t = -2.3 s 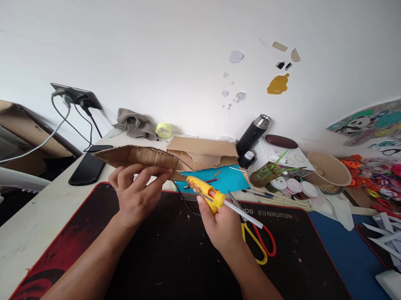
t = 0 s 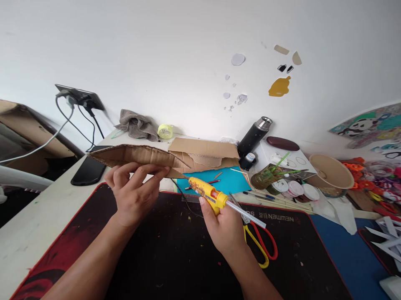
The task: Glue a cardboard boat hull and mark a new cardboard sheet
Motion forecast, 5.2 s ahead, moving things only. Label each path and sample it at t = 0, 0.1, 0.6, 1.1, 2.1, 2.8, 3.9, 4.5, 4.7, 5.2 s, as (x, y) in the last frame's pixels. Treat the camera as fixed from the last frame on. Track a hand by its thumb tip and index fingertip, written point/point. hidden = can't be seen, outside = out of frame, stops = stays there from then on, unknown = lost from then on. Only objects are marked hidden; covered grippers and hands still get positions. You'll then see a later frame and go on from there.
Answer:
cardboard boat hull: (138, 157) (139, 157) (139, 157) (139, 158) (136, 156) (133, 155) (148, 161) (148, 161) (146, 160) (145, 161)
left hand: (157, 173)/(170, 169) (159, 174)/(172, 170) (159, 173)/(172, 170) (158, 173)/(171, 170) (154, 172)/(168, 169) (152, 169)/(163, 168) (165, 178)/(178, 174) (166, 179)/(180, 175) (164, 177)/(178, 175) (163, 177)/(176, 174)

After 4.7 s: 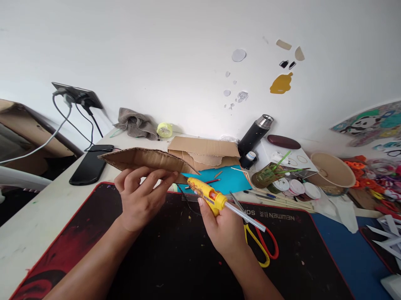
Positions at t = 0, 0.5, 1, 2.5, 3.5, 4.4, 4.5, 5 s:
cardboard boat hull: (147, 160) (146, 160) (143, 159) (144, 159) (112, 149) (147, 158) (151, 161) (173, 187)
yellow hot glue gun: (208, 195) (209, 195) (209, 195) (208, 196) (203, 197) (161, 222) (163, 233) (163, 233)
left hand: (165, 177)/(179, 175) (164, 177)/(178, 174) (164, 176)/(178, 172) (162, 175)/(175, 173) (139, 161)/(144, 157) (152, 174)/(159, 162) (158, 177)/(165, 165) (196, 203)/(204, 193)
right hand: (201, 198)/(201, 201) (202, 197)/(202, 202) (202, 198)/(202, 202) (201, 197)/(202, 201) (198, 198)/(198, 198) (170, 220)/(171, 203) (177, 210)/(177, 199) (208, 191)/(199, 198)

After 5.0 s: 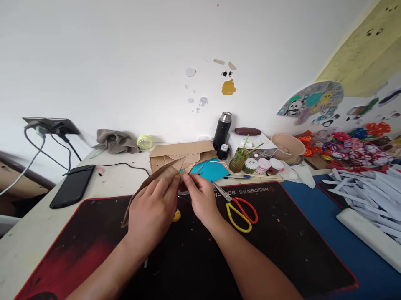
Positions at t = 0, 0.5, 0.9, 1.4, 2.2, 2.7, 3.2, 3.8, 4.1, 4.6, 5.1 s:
cardboard boat hull: (154, 178) (177, 212) (178, 214) (176, 218) (176, 222) (174, 223) (173, 224) stops
left hand: (176, 188)/(182, 178) (174, 184)/(169, 187) (173, 184)/(170, 188) (174, 184)/(174, 187) (177, 185)/(172, 194) (176, 186)/(169, 196) (177, 185)/(173, 195) (177, 186)/(173, 194) (177, 184)/(170, 196) stops
right hand: (184, 174)/(180, 185) (184, 177)/(184, 189) (182, 179)/(180, 182) (181, 181)/(181, 187) (180, 182)/(183, 189) (179, 183)/(181, 186) (177, 183)/(176, 179) (177, 183)/(174, 176) stops

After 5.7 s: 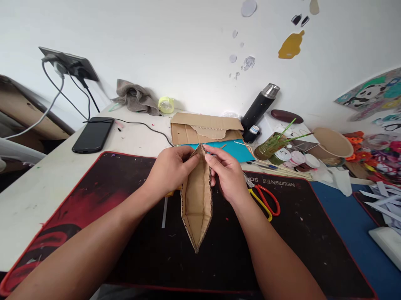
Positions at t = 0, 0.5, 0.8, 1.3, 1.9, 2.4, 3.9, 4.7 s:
left hand: (200, 155)/(188, 167) (199, 155)/(188, 167) (202, 154)/(192, 166) (201, 154)/(198, 152) (201, 156)/(199, 154) (201, 156)/(197, 154) stops

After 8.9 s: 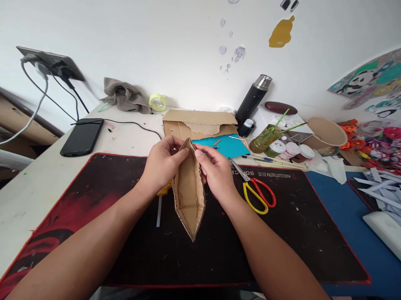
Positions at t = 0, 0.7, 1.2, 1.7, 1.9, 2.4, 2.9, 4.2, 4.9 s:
cardboard boat hull: (189, 189) (189, 194) (189, 196) (190, 184) (190, 183) (192, 176) (193, 173) stops
left hand: (192, 149)/(185, 149) (195, 152)/(188, 152) (196, 153)/(189, 153) (189, 146)/(183, 147) (191, 145)/(183, 146) (197, 142)/(193, 148) (195, 140)/(195, 150) (194, 145)/(188, 150) (196, 144)/(190, 151)
right hand: (194, 148)/(191, 146) (195, 148)/(191, 146) (196, 147)/(192, 144) (196, 148)/(190, 146) (193, 150)/(189, 151) (202, 145)/(198, 145) (203, 144)/(199, 147) (206, 143)/(202, 150) (206, 142)/(202, 148)

